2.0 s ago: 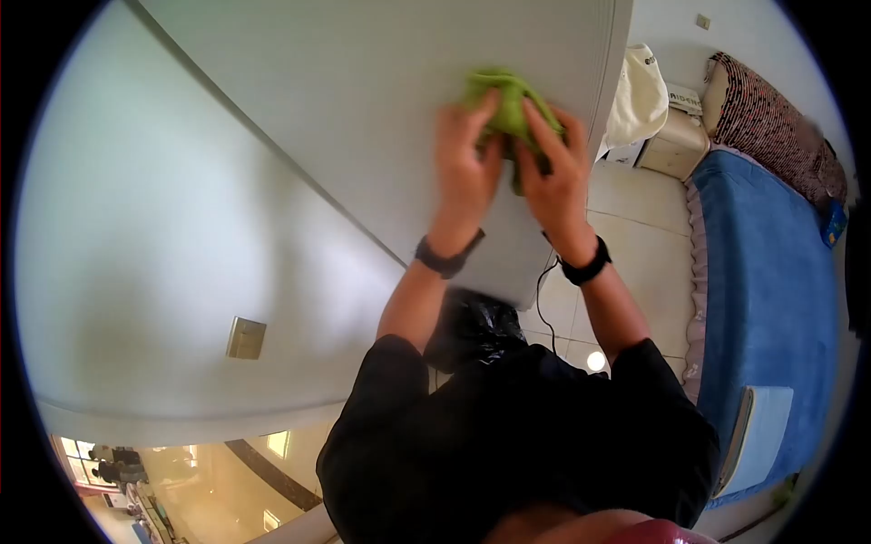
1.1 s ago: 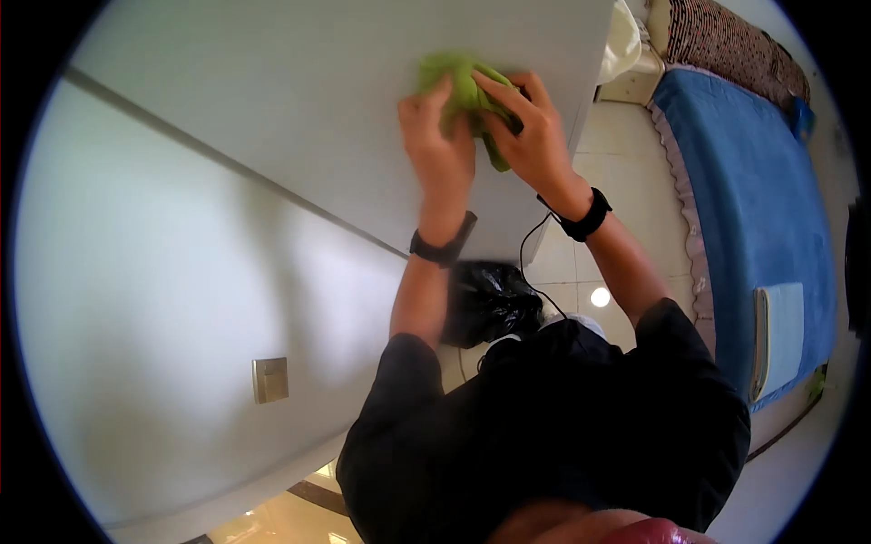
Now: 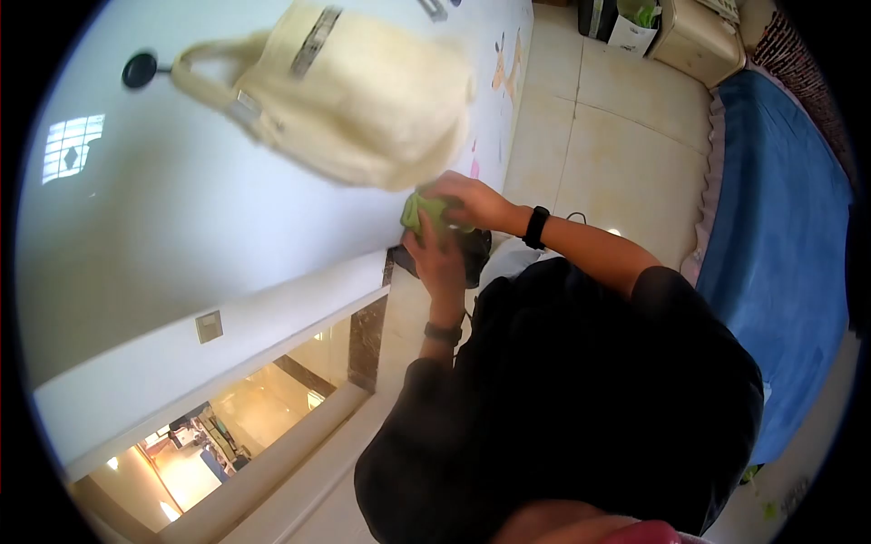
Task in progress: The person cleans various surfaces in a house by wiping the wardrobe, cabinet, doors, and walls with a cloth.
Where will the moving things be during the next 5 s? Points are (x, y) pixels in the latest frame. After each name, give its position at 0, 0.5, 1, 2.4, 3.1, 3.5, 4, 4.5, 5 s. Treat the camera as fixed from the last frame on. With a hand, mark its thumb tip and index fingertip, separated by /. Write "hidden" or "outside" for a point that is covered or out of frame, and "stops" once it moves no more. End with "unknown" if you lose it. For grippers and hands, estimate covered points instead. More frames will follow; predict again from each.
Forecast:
green cleaning cloth: (427, 212) (455, 89) (460, 24) outside outside outside outside outside outside
left hand: (448, 232)/(422, 209) (472, 109)/(448, 84) (478, 39)/(453, 26) outside outside outside outside outside outside
right hand: (444, 211)/(428, 196) (481, 89)/(460, 76) (479, 16)/(457, 8) outside outside outside outside outside outside

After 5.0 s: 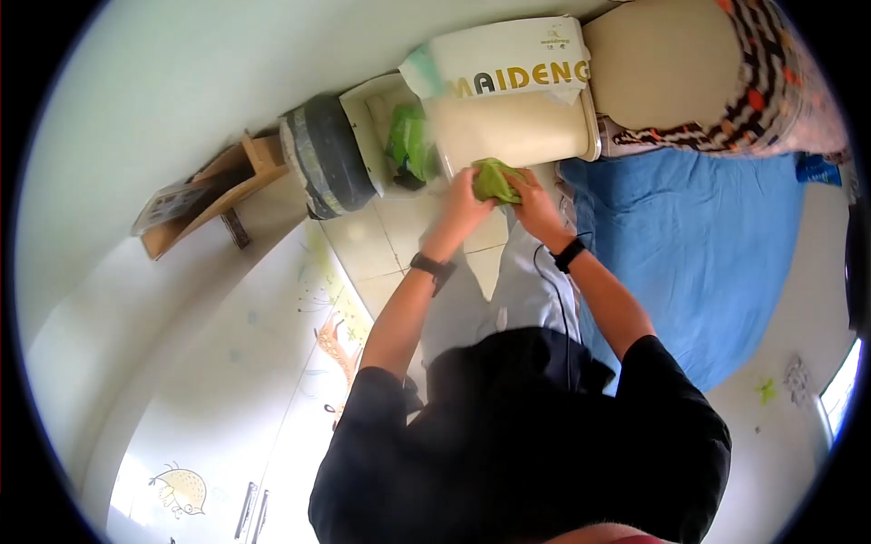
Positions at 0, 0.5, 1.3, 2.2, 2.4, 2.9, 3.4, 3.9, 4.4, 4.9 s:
green cleaning cloth: (495, 181) (514, 118) (495, 129) (601, 123) (601, 132) (552, 182) (444, 132) (472, 200) outside hidden
left hand: (493, 198)/(478, 168) (511, 128)/(501, 107) (489, 145)/(480, 130) (590, 124)/(592, 109) (589, 134)/(591, 123) (539, 186)/(540, 172) (435, 140)/(427, 126) (463, 200)/(459, 191) outside unknown
right hand: (513, 198)/(503, 172) (525, 123)/(516, 114) (508, 133)/(495, 120) (600, 135)/(608, 125) (602, 145)/(608, 132) (556, 193)/(558, 178) (453, 144)/(451, 123) (475, 206)/(477, 200) outside unknown

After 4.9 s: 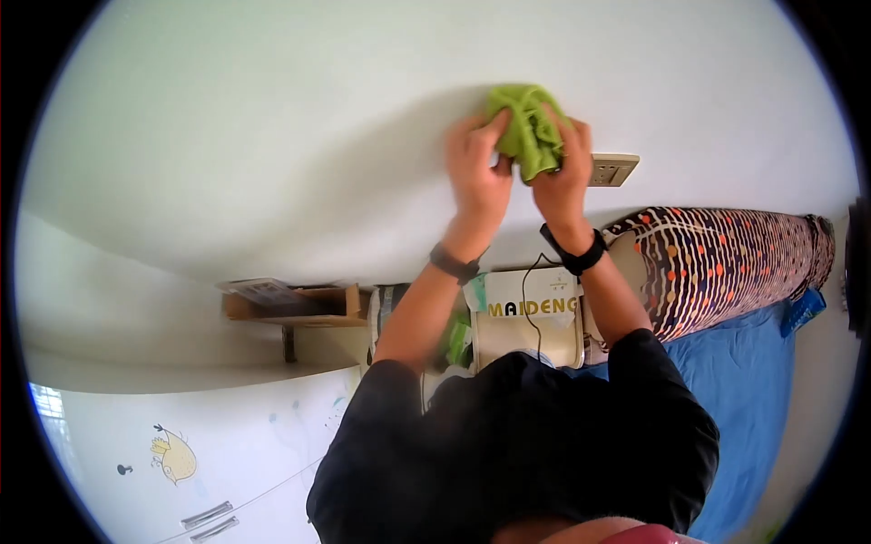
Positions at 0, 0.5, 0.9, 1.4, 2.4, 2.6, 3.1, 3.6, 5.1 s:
green cleaning cloth: (527, 128) (510, 186) (425, 129) (516, 196) (316, 404) (255, 442) (208, 481) (190, 414) outside
left hand: (506, 143)/(504, 116) (486, 204)/(492, 179) (414, 144)/(398, 130) (503, 209)/(502, 192) (320, 425)/(298, 409) (264, 456)/(238, 447) (218, 487)/(205, 491) (190, 434)/(174, 430) outside
right hand: (530, 147)/(543, 107) (510, 197)/(520, 166) (452, 145)/(439, 101) (521, 208)/(526, 184) (330, 405)/(321, 387) (271, 443)/(256, 430) (215, 476)/(196, 478) (208, 414)/(189, 396) outside

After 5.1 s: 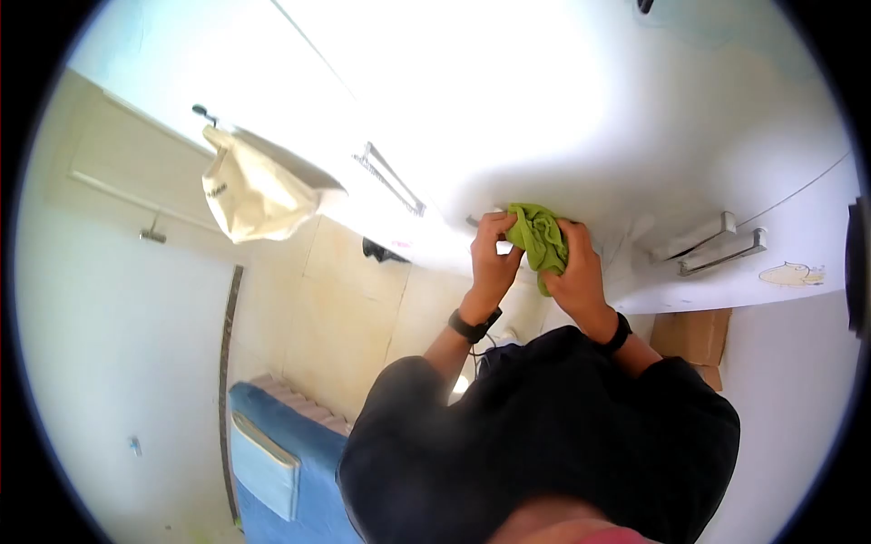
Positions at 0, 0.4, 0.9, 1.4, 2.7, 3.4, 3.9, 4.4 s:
green cleaning cloth: (538, 239) (628, 240) (525, 240) (595, 238) (412, 223) (364, 293) (260, 227) (276, 196)
left hand: (520, 237)/(513, 213) (608, 238)/(609, 212) (514, 241)/(504, 222) (571, 237)/(575, 217) (399, 225)/(394, 204) (354, 290)/(360, 277) (260, 223)/(252, 209) (277, 187)/(271, 176)
right hand: (547, 262)/(555, 221) (616, 258)/(646, 227) (536, 260)/(546, 226) (593, 249)/(612, 221) (413, 235)/(424, 215) (360, 302)/(376, 296) (267, 232)/(264, 222) (286, 198)/(286, 194)

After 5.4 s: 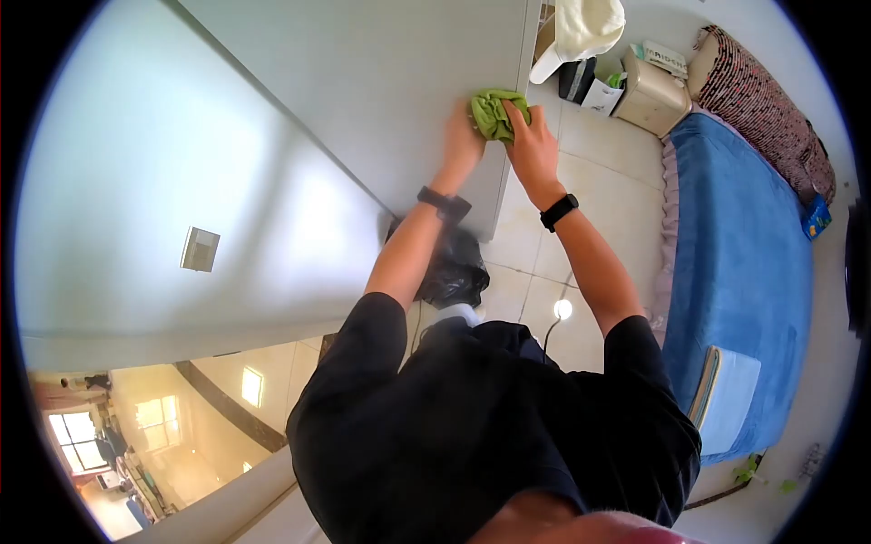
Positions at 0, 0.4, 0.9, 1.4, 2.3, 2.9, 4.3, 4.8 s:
green cleaning cloth: (498, 114) (385, 95) (452, 88) (431, 145) (155, 261) (207, 155) (188, 348) (260, 349)
left hand: (491, 119)/(476, 108) (380, 104)/(366, 96) (430, 91)/(427, 78) (416, 152)/(408, 140) (160, 271)/(141, 269) (202, 171)/(192, 159) (192, 348)/(180, 356) (264, 356)/(258, 355)
right hand: (510, 138)/(507, 102) (401, 120)/(395, 85) (461, 112)/(466, 79) (435, 164)/(436, 133) (176, 261)/(148, 251) (215, 167)/(213, 149) (196, 344)/(177, 340) (269, 351)/(257, 344)

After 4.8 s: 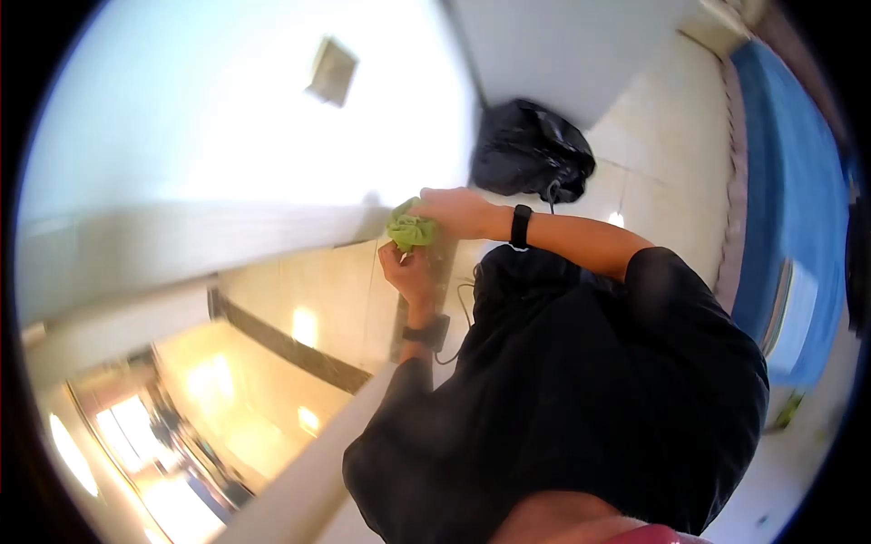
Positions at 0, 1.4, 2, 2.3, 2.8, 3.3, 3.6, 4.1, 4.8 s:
green cleaning cloth: (411, 227) outside outside outside outside outside outside outside (455, 538)
left hand: (416, 238)/(403, 238) outside outside outside outside outside outside outside (463, 537)/(459, 543)
right hand: (431, 224)/(410, 217) outside outside outside outside outside (417, 540)/outside outside (454, 537)/(448, 539)

